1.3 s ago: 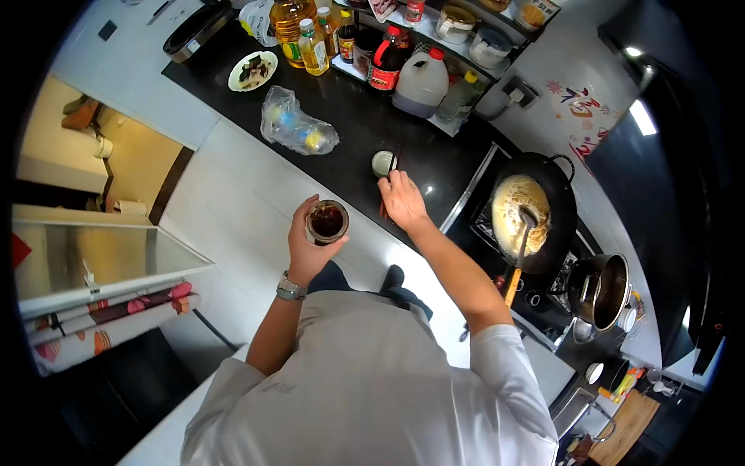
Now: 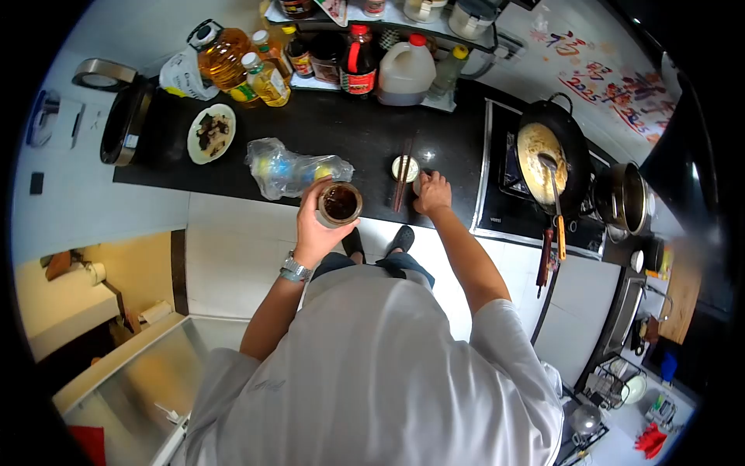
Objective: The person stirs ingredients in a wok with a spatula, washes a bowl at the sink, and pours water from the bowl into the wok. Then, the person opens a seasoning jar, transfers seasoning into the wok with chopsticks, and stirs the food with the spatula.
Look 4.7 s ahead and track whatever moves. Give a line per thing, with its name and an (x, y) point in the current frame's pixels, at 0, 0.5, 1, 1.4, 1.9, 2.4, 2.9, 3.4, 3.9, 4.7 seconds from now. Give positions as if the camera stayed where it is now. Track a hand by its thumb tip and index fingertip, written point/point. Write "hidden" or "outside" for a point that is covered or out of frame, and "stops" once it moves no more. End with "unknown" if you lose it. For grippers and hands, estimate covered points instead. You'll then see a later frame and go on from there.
glass seasoning jar: (339, 204) (373, 191) (379, 194) (366, 195) (325, 143) outside outside outside stops
red jar lid: (419, 184) (426, 162) (390, 195) (370, 197) (326, 130) outside outside outside stops
metal spatula with wooden handle: (556, 200) (556, 200) (556, 200) (556, 200) (556, 200) (556, 200) (556, 200) (562, 200) (588, 238) (590, 192)
left hand: (354, 218)/(329, 180) (387, 209)/(364, 170) (393, 214)/(378, 168) (375, 221)/(367, 170) (354, 161)/(333, 119) outside outside (254, 224)/(240, 214) (303, 317)/(287, 314) (453, 281)/(450, 275)
right hand: (420, 202)/(424, 172) (415, 182)/(439, 151) (399, 216)/(388, 160) (397, 214)/(368, 162) (381, 192)/(393, 120) (454, 232)/(471, 211) (517, 267)/(520, 262) (560, 239)/(571, 235) (600, 271)/(604, 261) (593, 223)/(593, 220)

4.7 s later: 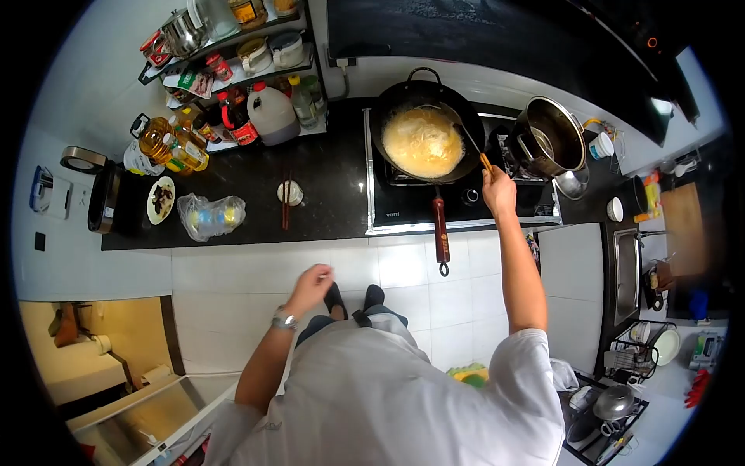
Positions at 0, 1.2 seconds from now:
metal spatula with wooden handle: (471, 141) (456, 176)
left hand: (332, 276)/(332, 272) (453, 249)/(450, 256)
right hand: (485, 170)/(489, 168) (484, 198)/(484, 188)

